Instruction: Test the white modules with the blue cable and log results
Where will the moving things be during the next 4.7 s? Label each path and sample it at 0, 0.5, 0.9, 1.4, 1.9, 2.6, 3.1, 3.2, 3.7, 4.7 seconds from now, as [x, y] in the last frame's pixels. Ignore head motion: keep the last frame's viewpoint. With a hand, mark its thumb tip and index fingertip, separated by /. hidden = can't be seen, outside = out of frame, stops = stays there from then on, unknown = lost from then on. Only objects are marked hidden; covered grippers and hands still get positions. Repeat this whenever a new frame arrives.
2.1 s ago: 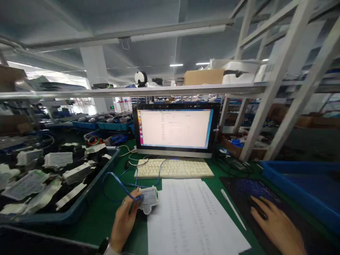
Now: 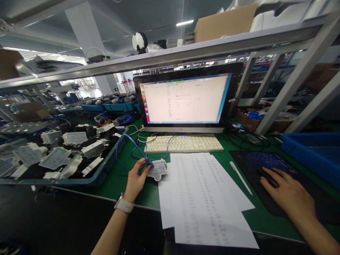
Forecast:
blue cable with probe: [124, 136] [124, 138] [120, 148] stops

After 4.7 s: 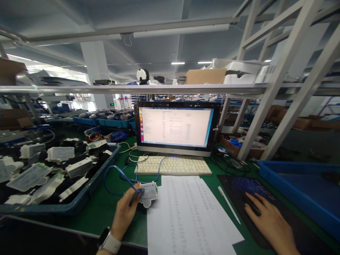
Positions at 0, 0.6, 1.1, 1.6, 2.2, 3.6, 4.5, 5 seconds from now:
blue cable with probe: [110, 168] [112, 178] stops
white pen: [229, 205] [227, 204] [239, 187] [232, 204] [230, 209] [230, 209] [237, 213] [238, 206]
black computer mouse: [253, 205] [259, 210] stops
left hand: [139, 197]/[141, 188] [120, 209]/[116, 198] [174, 251]/[178, 230] outside/[220, 234] outside/[221, 235] outside/[221, 236] outside/[220, 235] unknown
right hand: [247, 204]/[247, 195] [229, 198]/[221, 197] [236, 191]/[236, 187] [220, 193]/[214, 195] [213, 206]/[220, 214] [214, 207]/[221, 215] [212, 199]/[214, 199] [218, 201]/[219, 206]

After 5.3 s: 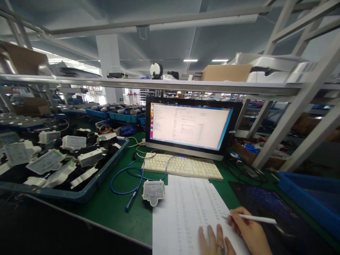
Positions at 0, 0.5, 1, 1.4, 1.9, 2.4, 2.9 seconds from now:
right hand: [229, 210]/[231, 219] [231, 212]/[235, 219] [231, 216]/[237, 225] [231, 218]/[237, 226] [231, 217]/[238, 226] stops

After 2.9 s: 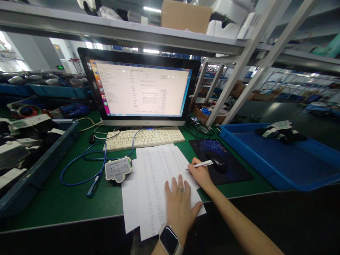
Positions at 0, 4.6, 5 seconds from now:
white module with black base: hidden [268, 124] [197, 134]
white pen: [201, 164] hidden [193, 162]
right hand: [190, 166]/[194, 170] [265, 122]/[267, 126] [205, 147]/[201, 142]

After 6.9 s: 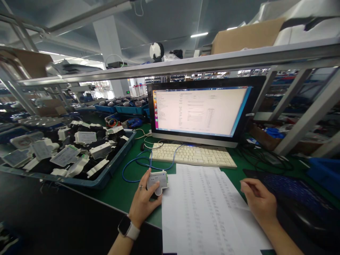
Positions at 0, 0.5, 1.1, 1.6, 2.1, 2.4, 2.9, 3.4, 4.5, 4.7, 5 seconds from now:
right hand: [242, 183]/[243, 183] [239, 184]/[256, 199] stops

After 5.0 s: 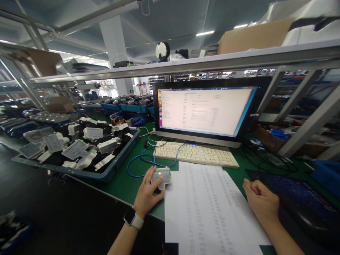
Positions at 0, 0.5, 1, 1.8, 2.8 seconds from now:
blue cable with probe: [133, 159] [133, 159] [133, 160] [141, 133] [134, 146]
black computer mouse: [308, 219] [308, 219] [308, 219] [308, 219] [305, 211]
left hand: [161, 187]/[163, 180] [162, 188]/[162, 176] [147, 183]/[145, 183] [156, 171]/[152, 162] [154, 178]/[156, 172]
right hand: [245, 181]/[259, 197] [245, 181]/[258, 197] [242, 182]/[256, 196] [243, 181]/[255, 197] [285, 202]/[290, 201]

